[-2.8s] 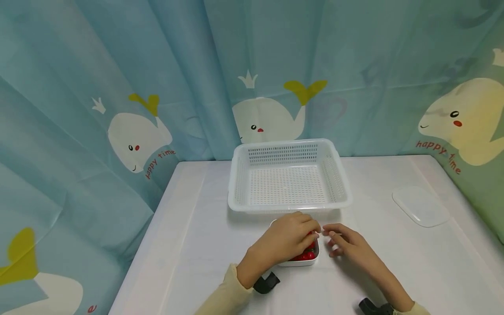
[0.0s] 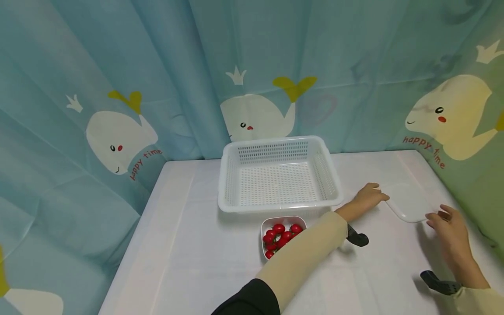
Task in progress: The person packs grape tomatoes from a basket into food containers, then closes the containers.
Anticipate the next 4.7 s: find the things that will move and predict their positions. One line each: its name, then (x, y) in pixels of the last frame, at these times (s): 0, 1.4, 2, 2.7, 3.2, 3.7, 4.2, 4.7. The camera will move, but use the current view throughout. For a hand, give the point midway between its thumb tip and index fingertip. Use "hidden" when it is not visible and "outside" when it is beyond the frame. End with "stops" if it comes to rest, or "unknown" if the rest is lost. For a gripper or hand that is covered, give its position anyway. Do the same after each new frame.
clear plastic lid: (409, 201) (403, 198) (396, 193) (342, 200) (307, 205) (300, 211) (291, 232) (287, 238)
right hand: (437, 209) (427, 210) (424, 204) (372, 204) (334, 201) (329, 207) (328, 238) (316, 254)

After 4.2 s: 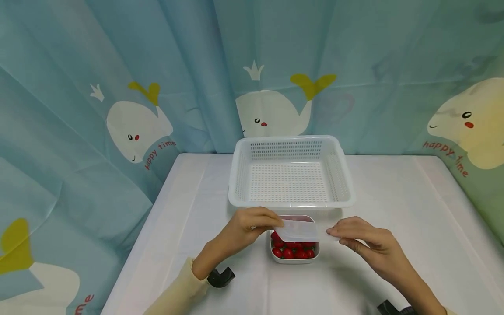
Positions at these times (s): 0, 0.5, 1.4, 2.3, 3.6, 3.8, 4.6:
clear plastic lid: (300, 231) (296, 236) stops
right hand: (338, 240) (325, 255) (317, 261) (307, 226) stops

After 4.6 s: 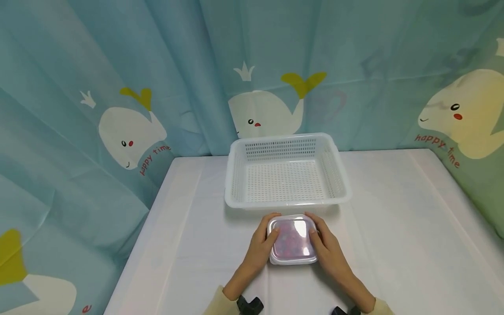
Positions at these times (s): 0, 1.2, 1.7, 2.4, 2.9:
left hand: (280, 222) (281, 218) (283, 217) (287, 239) (287, 239)
right hand: (308, 223) (305, 222) (306, 223) (299, 232) (298, 233)

